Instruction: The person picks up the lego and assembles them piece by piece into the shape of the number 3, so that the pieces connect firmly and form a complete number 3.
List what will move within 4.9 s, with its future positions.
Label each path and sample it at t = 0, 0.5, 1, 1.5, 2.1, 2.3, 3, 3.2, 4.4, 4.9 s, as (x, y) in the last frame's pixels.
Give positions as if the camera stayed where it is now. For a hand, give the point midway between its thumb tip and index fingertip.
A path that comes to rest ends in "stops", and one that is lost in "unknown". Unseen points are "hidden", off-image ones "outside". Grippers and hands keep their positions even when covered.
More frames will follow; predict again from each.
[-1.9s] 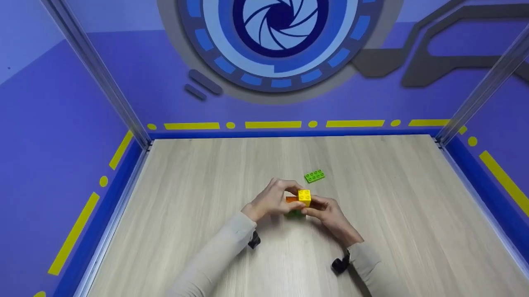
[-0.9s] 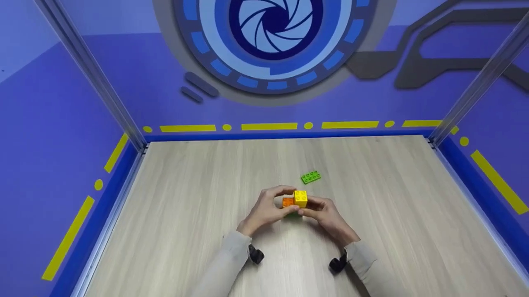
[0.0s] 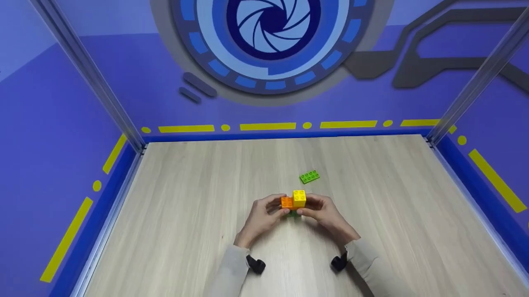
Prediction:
lime green flat lego plate: (309, 177) (309, 177) (309, 177) (309, 177) (310, 177) (309, 177) (308, 175) (307, 174) (297, 175) (293, 180)
right hand: (299, 207) (304, 205) (312, 187) (311, 178) (312, 180) (312, 180) (311, 178) (310, 177) (299, 180) (295, 185)

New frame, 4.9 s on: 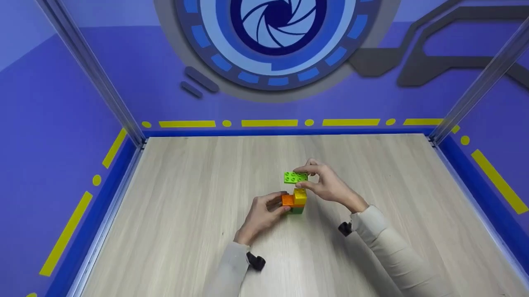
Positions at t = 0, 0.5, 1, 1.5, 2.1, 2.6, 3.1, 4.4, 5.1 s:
lime green flat lego plate: (295, 177) (295, 182) (294, 187) (295, 191) stops
right hand: (297, 183) (297, 187) (296, 192) stops

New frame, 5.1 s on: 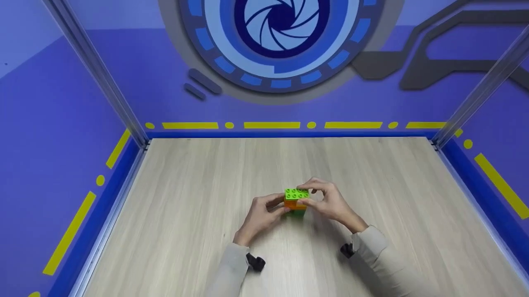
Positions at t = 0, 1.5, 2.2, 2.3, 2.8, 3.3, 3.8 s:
lime green flat lego plate: (297, 194) (297, 188) (297, 176) (297, 175) (296, 172) (295, 172) (291, 171)
yellow, orange and green lego stack: (297, 205) (297, 204) (299, 198) (299, 197) (298, 193) (297, 190) (294, 188)
left hand: (293, 204) (291, 202) (292, 197) (293, 197) (292, 194) (292, 192) (291, 188)
right hand: (299, 198) (305, 200) (307, 193) (307, 192) (306, 190) (306, 190) (304, 186)

